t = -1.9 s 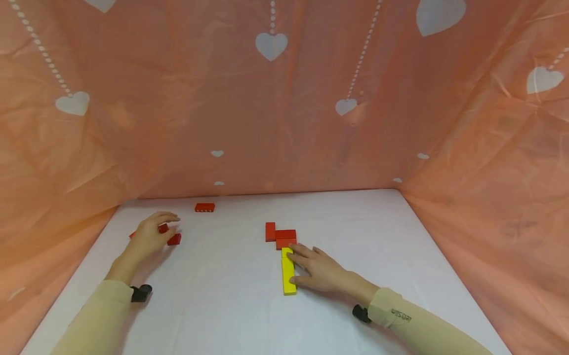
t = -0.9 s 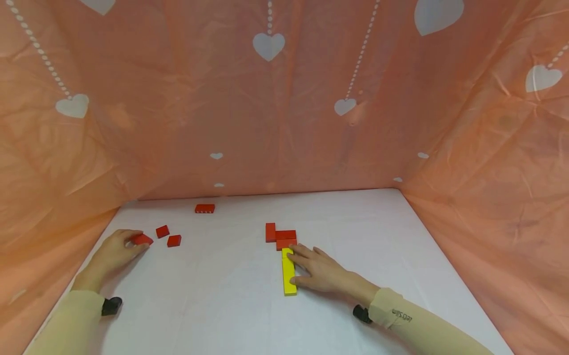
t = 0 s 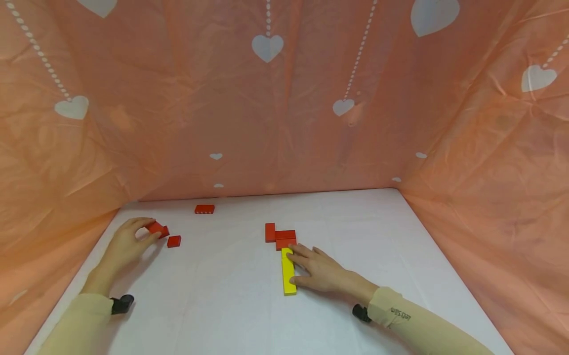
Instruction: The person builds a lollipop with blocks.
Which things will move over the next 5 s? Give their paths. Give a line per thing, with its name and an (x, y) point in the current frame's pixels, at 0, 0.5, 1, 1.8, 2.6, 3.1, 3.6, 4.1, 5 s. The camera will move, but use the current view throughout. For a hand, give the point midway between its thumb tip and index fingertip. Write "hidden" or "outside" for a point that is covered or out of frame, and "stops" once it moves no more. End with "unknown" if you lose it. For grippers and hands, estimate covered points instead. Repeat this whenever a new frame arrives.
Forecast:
red rectangular block: (156, 230) (191, 219) (230, 212) (282, 217) (302, 225) (300, 231) stops
left hand: (155, 228) (188, 220) (228, 213) (280, 218) (301, 227) (300, 232) (299, 228) (299, 229) (279, 214)

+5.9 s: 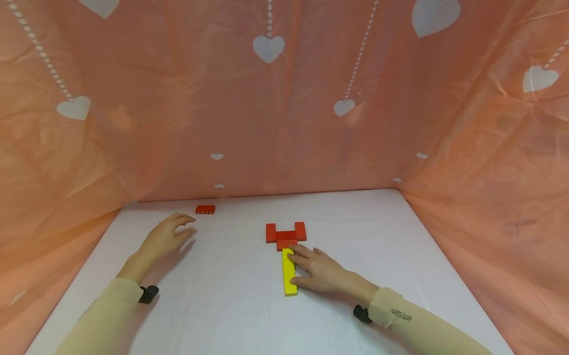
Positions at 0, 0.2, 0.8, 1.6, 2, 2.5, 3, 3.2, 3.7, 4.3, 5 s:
small red square block: (175, 241) (175, 241) (175, 241) (188, 233) (214, 223) (250, 220) (275, 220) (281, 222) (283, 225) stops
left hand: (191, 226) (179, 233) (172, 243) (186, 235) (211, 226) (247, 223) (273, 222) (280, 224) stops

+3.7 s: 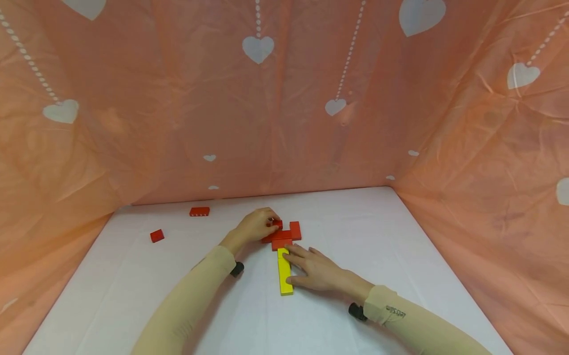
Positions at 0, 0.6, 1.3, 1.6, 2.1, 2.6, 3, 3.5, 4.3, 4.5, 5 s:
small red square block: (156, 236) (156, 236) (156, 236) (156, 236) (156, 236) (156, 236) (156, 236) (157, 235) (167, 231) (176, 227) (207, 219)
left hand: (277, 227) (278, 226) (277, 227) (277, 227) (250, 214) (194, 217) (166, 228) (153, 236) (163, 232) (173, 229) (202, 221)

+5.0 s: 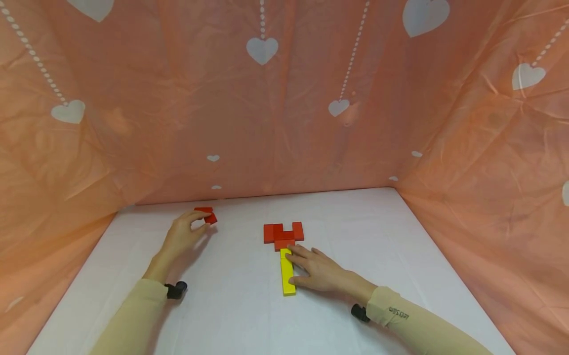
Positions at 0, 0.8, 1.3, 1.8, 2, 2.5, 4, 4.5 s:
small red square block: (211, 219) (258, 217) (278, 218) (286, 222) (287, 223) stops
left hand: (206, 221) (254, 219) (275, 221) (283, 225) (284, 226) (285, 227) (291, 227) (294, 230)

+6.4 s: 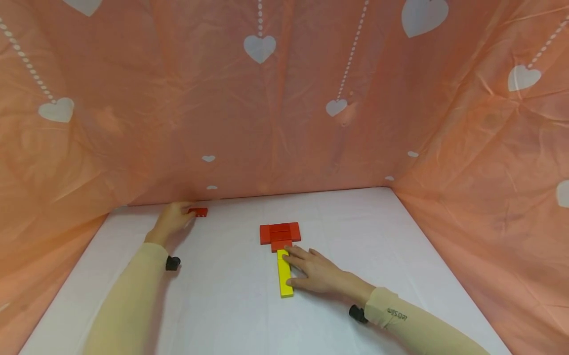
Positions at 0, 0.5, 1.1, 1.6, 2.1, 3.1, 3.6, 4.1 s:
red four-stud block: (198, 212) (198, 213) (199, 214) (218, 208) (251, 204) (281, 216) stops
left hand: (192, 209) (189, 213) (190, 216) (209, 210) (242, 209) (273, 218) stops

